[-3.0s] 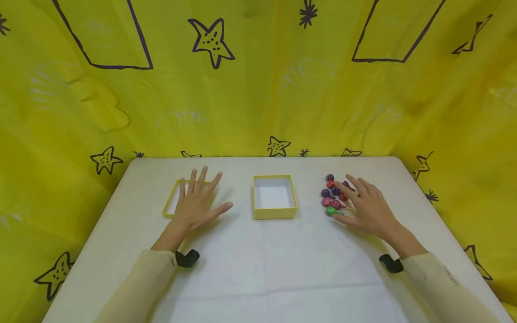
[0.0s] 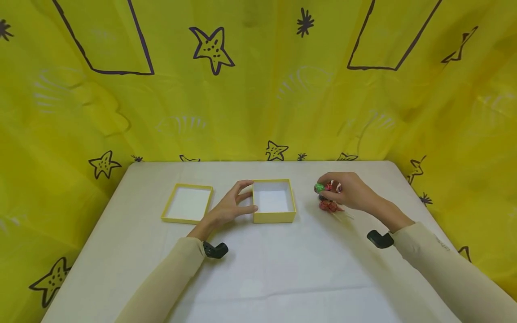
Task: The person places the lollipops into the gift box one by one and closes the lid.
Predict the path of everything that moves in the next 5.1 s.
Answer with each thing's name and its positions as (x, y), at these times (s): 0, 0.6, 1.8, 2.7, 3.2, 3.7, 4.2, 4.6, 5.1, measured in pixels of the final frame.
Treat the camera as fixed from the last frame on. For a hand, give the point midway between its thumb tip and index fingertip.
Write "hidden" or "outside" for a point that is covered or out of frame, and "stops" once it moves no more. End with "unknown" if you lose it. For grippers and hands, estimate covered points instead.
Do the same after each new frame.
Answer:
green lollipop: (319, 188) (300, 180) (270, 189) (262, 201) (260, 206) stops
right hand: (324, 192) (303, 184) (273, 192) (266, 204) (263, 208) (263, 210) (263, 211) (266, 207) (286, 188)

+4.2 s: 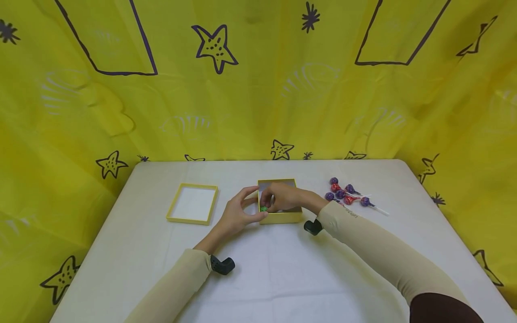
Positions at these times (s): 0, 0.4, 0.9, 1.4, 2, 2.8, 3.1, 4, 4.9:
pink lollipop: (339, 207) (339, 207) (339, 207) (339, 207) (339, 207) (339, 207) (340, 207) (341, 207) (338, 185)
right hand: (268, 212) (271, 208) (292, 189) (318, 188) (340, 197) (343, 211) (343, 211) (344, 209) (343, 187)

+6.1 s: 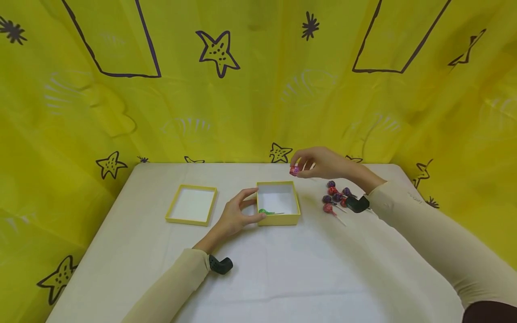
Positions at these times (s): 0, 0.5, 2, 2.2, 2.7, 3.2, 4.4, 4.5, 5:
pink lollipop: (294, 170) (277, 177) (264, 205) stops
right hand: (298, 174) (280, 180) (266, 208) (266, 208) (266, 208) (268, 207) (305, 185) (308, 185) (318, 187)

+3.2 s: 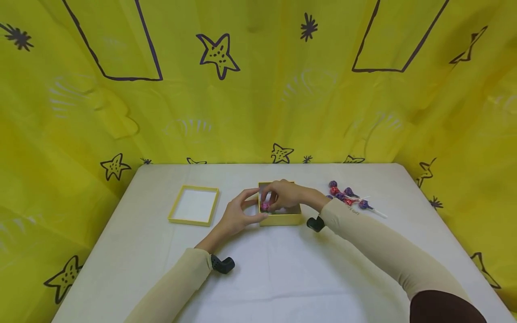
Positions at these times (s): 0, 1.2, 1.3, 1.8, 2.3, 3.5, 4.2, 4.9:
right hand: (270, 207) (306, 185) (309, 186) (320, 187) (328, 196) (333, 211) stops

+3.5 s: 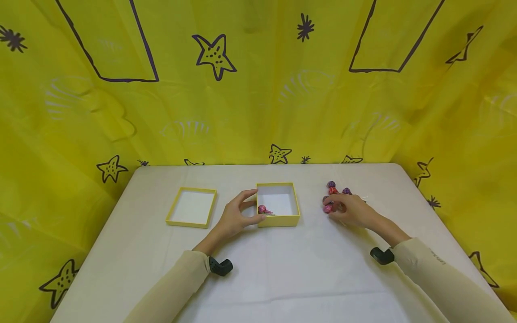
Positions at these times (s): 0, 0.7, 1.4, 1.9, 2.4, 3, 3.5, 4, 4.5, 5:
pink lollipop: (327, 208) (329, 209) (330, 206) (334, 193) (335, 178) (323, 167) (306, 165) (284, 174) (273, 188) (269, 191)
right hand: (331, 212) (331, 212) (334, 210) (339, 196) (339, 181) (326, 170) (309, 168) (286, 177) (276, 190) (273, 193)

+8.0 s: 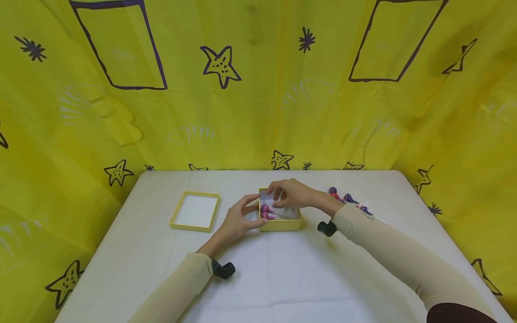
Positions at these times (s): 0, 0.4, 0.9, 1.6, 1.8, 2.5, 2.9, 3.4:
right hand: (274, 202) (285, 190) (310, 186) (322, 194) (327, 200) (330, 208) stops

